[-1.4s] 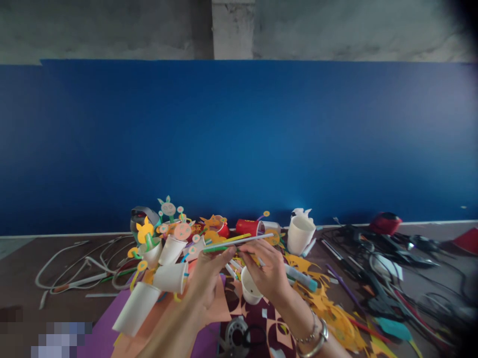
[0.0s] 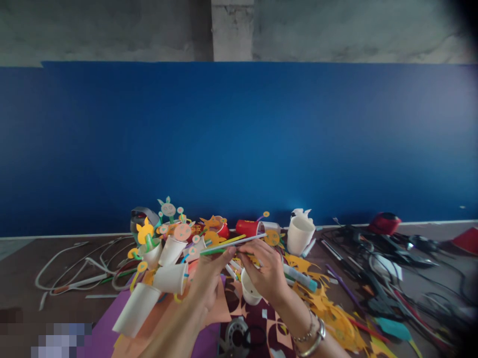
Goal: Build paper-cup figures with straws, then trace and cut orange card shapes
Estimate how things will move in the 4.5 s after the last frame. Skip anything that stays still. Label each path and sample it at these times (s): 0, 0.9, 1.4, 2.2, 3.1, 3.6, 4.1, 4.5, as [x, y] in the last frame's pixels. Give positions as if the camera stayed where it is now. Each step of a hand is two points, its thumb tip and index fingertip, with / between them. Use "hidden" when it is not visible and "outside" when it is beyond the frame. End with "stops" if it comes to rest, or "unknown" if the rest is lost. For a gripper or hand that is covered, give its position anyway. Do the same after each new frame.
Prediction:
bundle of coloured straws: [232, 244] [229, 243] [231, 245] [228, 244] [249, 259] [256, 259] [253, 264] [245, 259]
left hand: [235, 247]/[234, 235] [234, 246]/[235, 234] [238, 249]/[238, 239] [238, 248]/[241, 242] [244, 259]/[240, 256] [249, 270]/[245, 254] [246, 275]/[246, 273] [230, 244]/[232, 253]
right hand: [243, 253]/[236, 254] [244, 253]/[238, 253] [242, 255]/[236, 257] [244, 255]/[237, 254] [248, 244]/[250, 250] [255, 246]/[255, 249] [248, 258]/[250, 258] [242, 254]/[243, 253]

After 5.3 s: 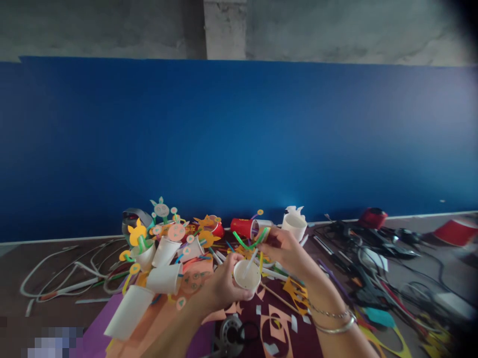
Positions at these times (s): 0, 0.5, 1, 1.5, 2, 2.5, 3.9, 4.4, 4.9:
bundle of coloured straws: [254, 249] [246, 258] [245, 262] [244, 259] [245, 256] [253, 246] [238, 255] [247, 262] [246, 260]
white paper cup: [246, 278] [243, 273] [242, 273] [242, 272] [239, 270] [239, 269] [236, 263] [239, 269] [238, 273]
left hand: [251, 298]/[247, 262] [238, 295]/[247, 254] [240, 296]/[245, 253] [243, 294]/[243, 252] [239, 276]/[238, 245] [237, 255]/[243, 253] [244, 281]/[244, 254] [245, 288]/[247, 256] [245, 293]/[247, 265]
right hand: [258, 244]/[253, 238] [252, 253]/[249, 254] [250, 260]/[244, 258] [249, 255]/[247, 256] [249, 254]/[248, 255] [251, 243]/[251, 240] [239, 257]/[234, 258] [254, 271]/[250, 277] [249, 265]/[245, 272]

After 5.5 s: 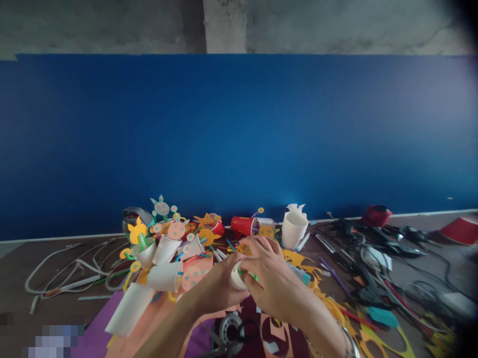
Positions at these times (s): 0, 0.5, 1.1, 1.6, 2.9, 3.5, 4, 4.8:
bundle of coloured straws: [246, 272] [242, 271] [243, 272] [249, 277] [238, 254] [240, 259] [224, 236] [231, 238]
white paper cup: [238, 276] [237, 279] [236, 278] [247, 284] [242, 270] [240, 266] [229, 249] [231, 253]
left hand: [247, 293]/[252, 266] [247, 299]/[255, 272] [246, 295]/[251, 271] [246, 308]/[253, 273] [244, 289]/[247, 257] [249, 289]/[247, 260] [240, 262]/[233, 247] [239, 272]/[238, 251]
right hand: [248, 271]/[245, 279] [242, 271]/[238, 276] [245, 272]/[239, 277] [247, 254]/[242, 258] [251, 258]/[249, 264] [255, 269]/[250, 274] [249, 253]/[247, 253] [259, 242]/[257, 244]

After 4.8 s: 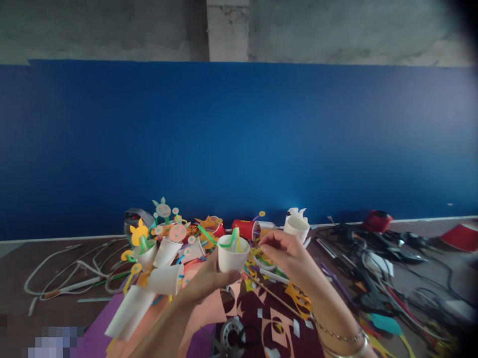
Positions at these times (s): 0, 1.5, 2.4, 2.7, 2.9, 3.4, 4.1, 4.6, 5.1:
bundle of coloured straws: [233, 241] [242, 245] [236, 235] [236, 232] [238, 230] [232, 246] [230, 232] [244, 249] [247, 248]
white paper cup: [233, 256] [241, 260] [237, 256] [240, 252] [242, 250] [244, 263] [232, 254] [240, 270] [242, 267]
left hand: [241, 275]/[239, 254] [253, 278]/[247, 256] [236, 253]/[236, 245] [234, 251]/[230, 233] [218, 242]/[219, 234] [225, 250]/[226, 247] [225, 246]/[231, 242] [240, 264]/[244, 252] [249, 275]/[247, 252]
right hand: [262, 245]/[259, 247] [253, 243]/[247, 234] [253, 237]/[252, 228] [245, 246]/[245, 236] [249, 241]/[248, 237] [246, 255]/[243, 246] [251, 238]/[250, 243] [252, 240]/[248, 239] [249, 239]/[252, 243]

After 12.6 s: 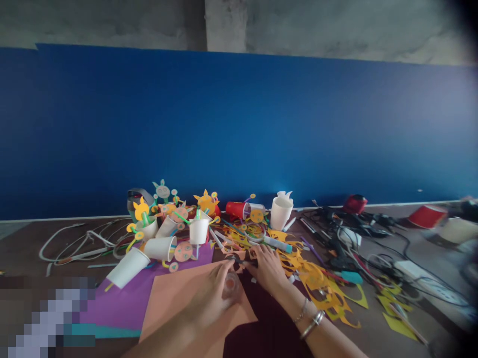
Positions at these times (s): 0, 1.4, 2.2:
bundle of coloured straws: [198, 216] [222, 224] [224, 225]
white paper cup: [199, 231] [217, 236] [213, 233]
black-handled scissors: [238, 262] [251, 262] [251, 262]
left hand: [237, 297]/[236, 261] [222, 251]/[218, 230] [239, 306]/[235, 271]
right hand: [250, 259]/[251, 255] [252, 241]/[251, 241] [245, 239]/[245, 234]

